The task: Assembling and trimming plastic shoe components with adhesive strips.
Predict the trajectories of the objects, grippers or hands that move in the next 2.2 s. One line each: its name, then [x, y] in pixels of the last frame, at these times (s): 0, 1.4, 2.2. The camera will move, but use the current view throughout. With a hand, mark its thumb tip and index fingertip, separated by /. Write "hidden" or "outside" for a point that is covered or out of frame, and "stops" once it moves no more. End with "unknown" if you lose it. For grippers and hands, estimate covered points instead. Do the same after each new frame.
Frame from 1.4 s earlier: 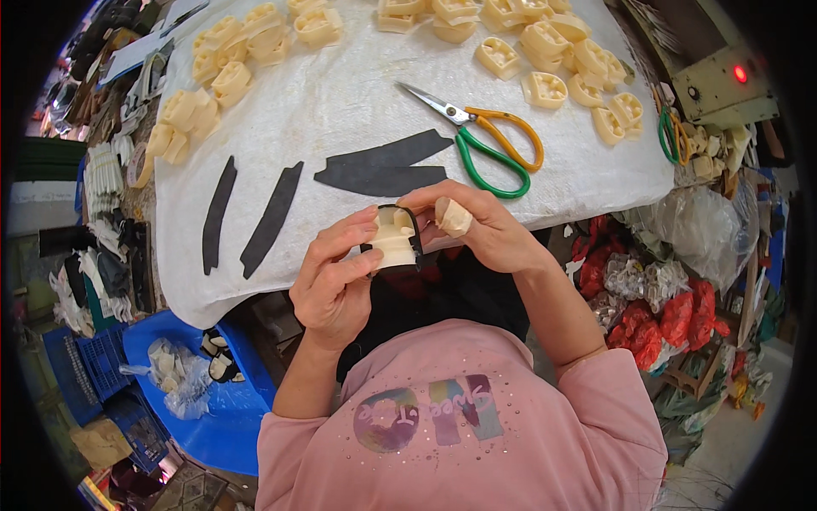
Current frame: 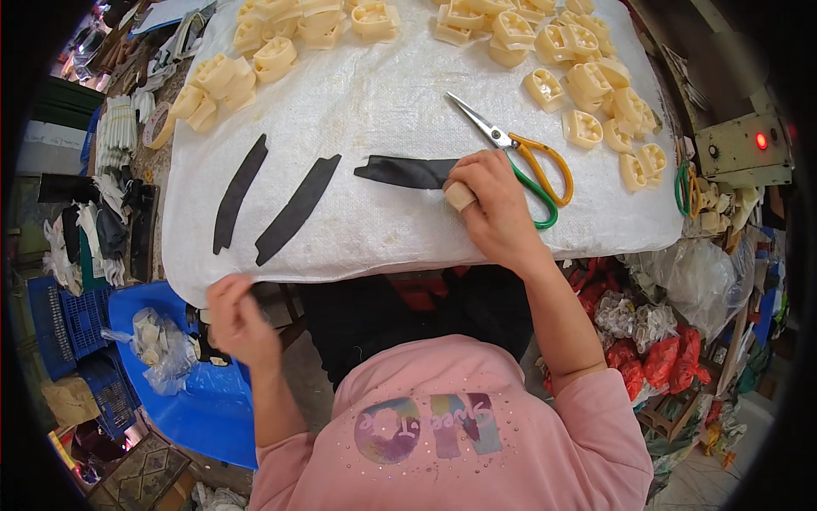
black adhesive strip: [408, 172] [392, 205] [377, 226]
bare cream plastic heel: [583, 129] [599, 160] [441, 259]
left hand: [245, 294]/[249, 280] [366, 199]/[405, 179] [370, 235]/[420, 214]
right hand: [458, 193]/[456, 185] [603, 174]/[612, 147] [462, 247]/[464, 241]

